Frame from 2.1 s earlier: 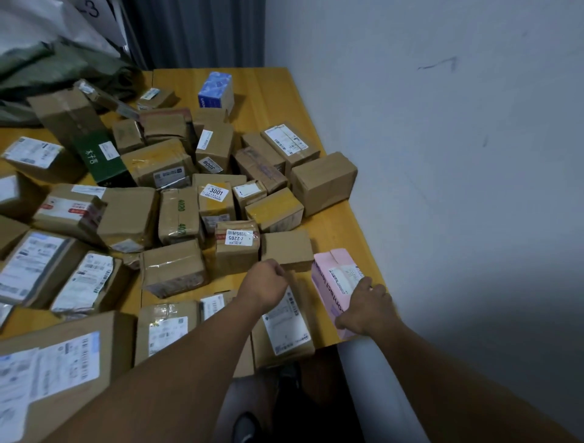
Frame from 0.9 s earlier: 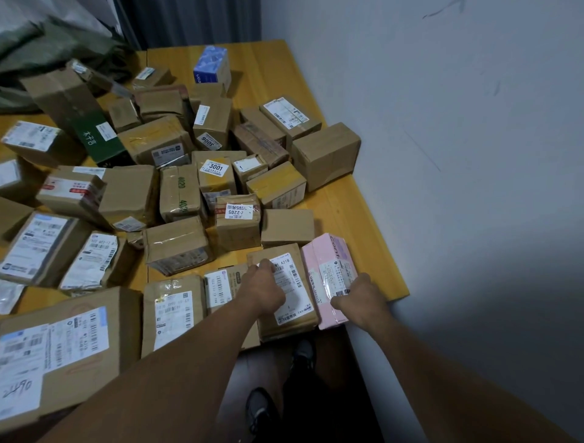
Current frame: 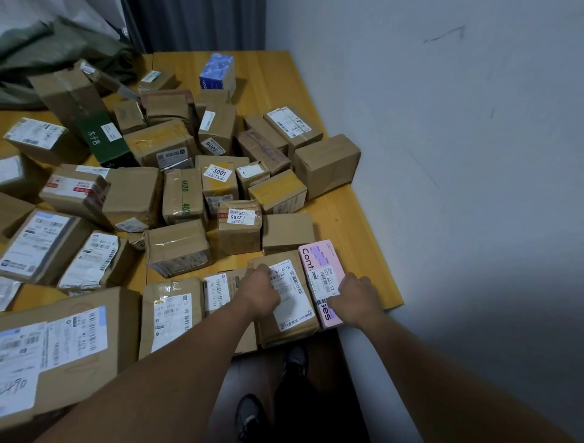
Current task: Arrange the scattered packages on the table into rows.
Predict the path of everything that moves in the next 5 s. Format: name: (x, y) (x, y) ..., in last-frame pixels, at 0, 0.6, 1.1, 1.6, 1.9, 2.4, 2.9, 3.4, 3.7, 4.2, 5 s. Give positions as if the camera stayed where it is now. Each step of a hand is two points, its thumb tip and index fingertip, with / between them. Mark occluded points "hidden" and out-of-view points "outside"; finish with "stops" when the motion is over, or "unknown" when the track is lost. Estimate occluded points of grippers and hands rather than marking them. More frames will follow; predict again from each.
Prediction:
pink box: (323, 280) (328, 286) (328, 286) (328, 286) (328, 286) (328, 286) (328, 286) (328, 286) (328, 286) (328, 297) (330, 292)
long reddish-brown taped box: (263, 152) (263, 152) (258, 141) (259, 143) (267, 122) (225, 118) (237, 173) (311, 197) (360, 230) (359, 269) (358, 273)
left hand: (274, 295)/(270, 270) (242, 201)/(239, 187) (232, 161)/(229, 154) (230, 170)/(227, 168) (233, 163)/(227, 155) (247, 115)/(255, 128) (240, 176)/(240, 170) (319, 202)/(318, 202) (337, 222)/(326, 233) (322, 267)/(323, 240) (321, 269)/(319, 238)
right hand: (332, 295)/(342, 283) (294, 208)/(303, 203) (274, 156)/(276, 142) (263, 165)/(278, 145) (268, 133)/(288, 122) (239, 169)/(255, 128) (245, 180)/(260, 164) (296, 216)/(325, 181) (345, 241)/(385, 203) (349, 276)/(382, 249) (357, 277)/(375, 266)

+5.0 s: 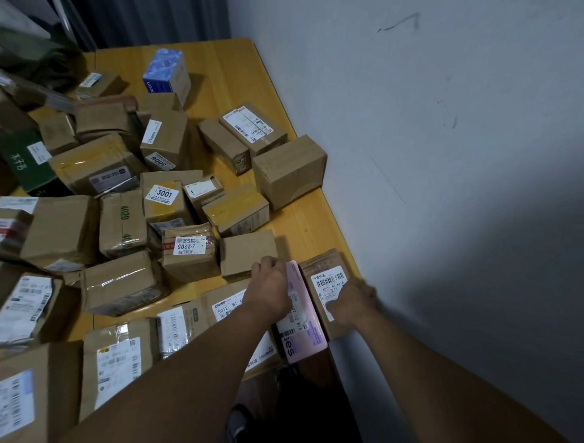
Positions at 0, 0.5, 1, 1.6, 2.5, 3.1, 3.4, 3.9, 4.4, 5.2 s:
long reddish-brown taped box: (330, 290) (340, 299) stops
large brown box with white label: (289, 171) (289, 171) (291, 164) (296, 162) (255, 150) (299, 190) (303, 212) (305, 219) (310, 219) (310, 219)
small brown box with label marked 2: (248, 253) (248, 253) (248, 253) (248, 253) (248, 253) (248, 253) (248, 253) (261, 248) (260, 244) (188, 243)
small box with yellow tape top: (236, 210) (236, 210) (236, 210) (236, 210) (236, 210) (236, 210) (236, 210) (236, 210) (236, 210) (196, 205)
left hand: (284, 298)/(281, 262) (239, 263)/(230, 229) (221, 206)/(217, 183) (210, 191)/(210, 179) (236, 158)/(240, 162) (282, 202)/(267, 201) (254, 219)/(252, 211) (247, 241)/(251, 226) (244, 260)/(244, 217) (185, 254)/(168, 216)
right hand: (325, 303)/(345, 286) (306, 253)/(319, 242) (270, 186)/(268, 158) (271, 192)/(248, 156) (271, 167)/(277, 131) (272, 191)/(319, 160) (281, 213)/(323, 179) (282, 220)/(322, 194) (274, 211)/(275, 197) (210, 215)/(212, 201)

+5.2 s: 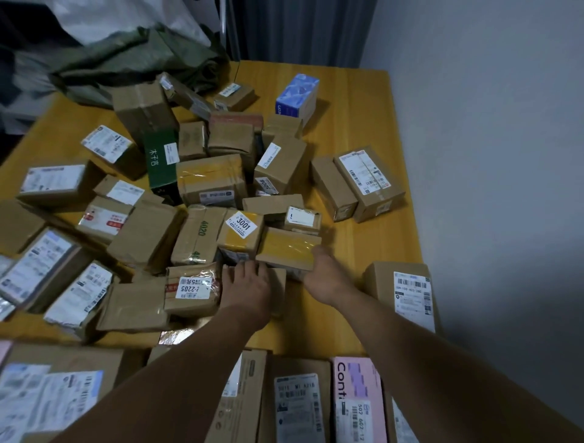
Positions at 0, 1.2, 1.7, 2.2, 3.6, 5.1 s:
brown box with tape across its label: (369, 181) (368, 174) (393, 193) (334, 256) (347, 301) (352, 307)
small brown box with label marked 2: (269, 290) (257, 291) stops
left hand: (264, 302)/(260, 255) (319, 237)/(315, 197) (324, 245)/(312, 206) (299, 204)/(289, 200) (336, 337)/(338, 320) (344, 328)/(330, 312)
right hand: (301, 271)/(306, 252) (354, 211)/(395, 186) (368, 228)/(422, 204) (365, 316)/(377, 219) (373, 326)/(368, 311) (419, 342)/(428, 319)

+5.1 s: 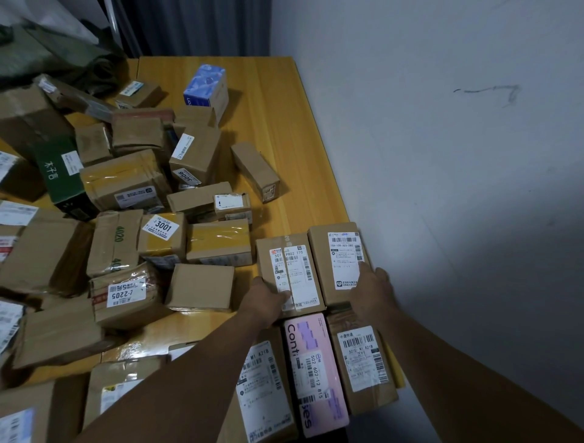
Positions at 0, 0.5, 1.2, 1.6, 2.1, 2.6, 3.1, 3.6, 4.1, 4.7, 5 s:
brown box with tape across its label: (290, 274) (293, 276) (267, 274) stops
small brown box with label marked 2: (201, 287) (201, 287) (209, 286) (199, 287) (202, 293) (182, 268) (133, 269) (112, 240) (186, 244) (162, 238) (136, 225)
small box with yellow tape top: (220, 242) (220, 242) (220, 242) (220, 242) (220, 242) (216, 242) (212, 243) (208, 243) (241, 230) (224, 235) (221, 224)
small box with 2205 sticker: (129, 296) (129, 296) (129, 296) (126, 290) (131, 292) (110, 306) (98, 306) (83, 307) stops
left hand: (288, 296)/(275, 286) (279, 294)/(266, 284) (180, 291)/(178, 281) (149, 282)/(143, 284) (145, 293)/(119, 271) (104, 280)/(110, 265) (46, 273)/(86, 278) (71, 249)/(95, 251) (170, 254)/(182, 255) (142, 246)/(154, 250) (115, 237)/(142, 240)
right hand: (354, 290)/(359, 269) (348, 287)/(346, 274) (253, 288)/(255, 271) (210, 308)/(214, 263) (197, 306)/(219, 272) (199, 248)/(194, 285) (153, 244)/(149, 289) (204, 261)/(217, 246) (217, 254)/(222, 224) (216, 248)/(222, 213) (210, 242)/(230, 209)

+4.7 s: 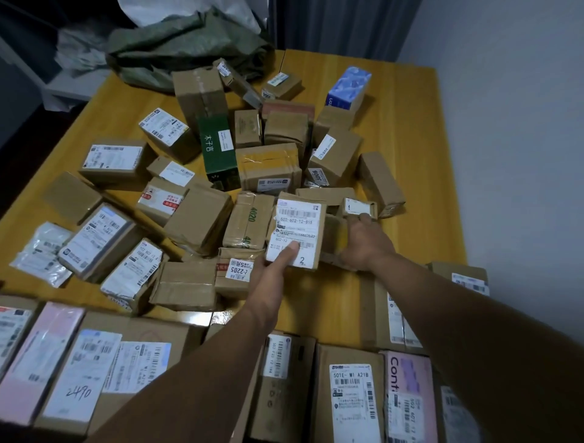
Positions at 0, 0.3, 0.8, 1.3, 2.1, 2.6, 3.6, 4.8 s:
small brown box with label marked 2: (297, 232) (284, 217) (293, 249) (307, 278) (297, 302) (300, 299) (302, 305) (301, 300)
small box with yellow tape top: (339, 241) (348, 232) (342, 294) (350, 315) stops
small box with 2205 sticker: (237, 273) (237, 273) (237, 273) (237, 273) (237, 273) (237, 273) (237, 273) (230, 307)
left hand: (300, 242)/(291, 242) (284, 228)/(290, 232) (290, 262)/(285, 268) (308, 290)/(293, 290) (284, 319)/(284, 317) (280, 321)/(285, 306) (263, 308)/(263, 315) (219, 279)/(231, 299)
right hand: (338, 255)/(349, 221) (346, 251)/(368, 222) (353, 296)/(362, 304) (369, 306)/(369, 310) (319, 286)/(312, 268) (329, 286)/(316, 269) (308, 278)/(300, 260) (243, 319)/(244, 286)

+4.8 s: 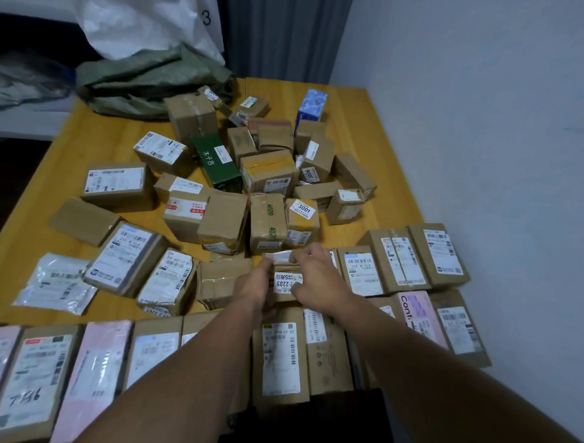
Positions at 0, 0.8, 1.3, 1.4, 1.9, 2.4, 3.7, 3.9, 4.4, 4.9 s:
small box with 2205 sticker: (286, 276) (275, 226) (289, 265) (290, 267) (286, 272) (290, 272) (281, 269) stops
brown box with shiny clear tape: (223, 280) (223, 280) (223, 280) (223, 280) (223, 280) (223, 280) (225, 260) (226, 266) (222, 251) (217, 241)
left hand: (270, 257)/(278, 274) (268, 256)/(264, 248) (280, 285)/(281, 273) (278, 286)/(280, 274) (277, 296)/(281, 283) (278, 294)/(272, 286) (212, 267)/(205, 260) (206, 257)/(204, 256) (191, 240)/(201, 248) (218, 268)/(192, 228)
right hand: (296, 284)/(289, 260) (297, 244)/(293, 242) (303, 284)/(299, 281) (301, 286)/(298, 282) (310, 300)/(305, 292) (300, 292)/(299, 281) (226, 273)/(237, 263) (226, 262)/(237, 262) (239, 243)/(244, 249) (233, 233)/(232, 243)

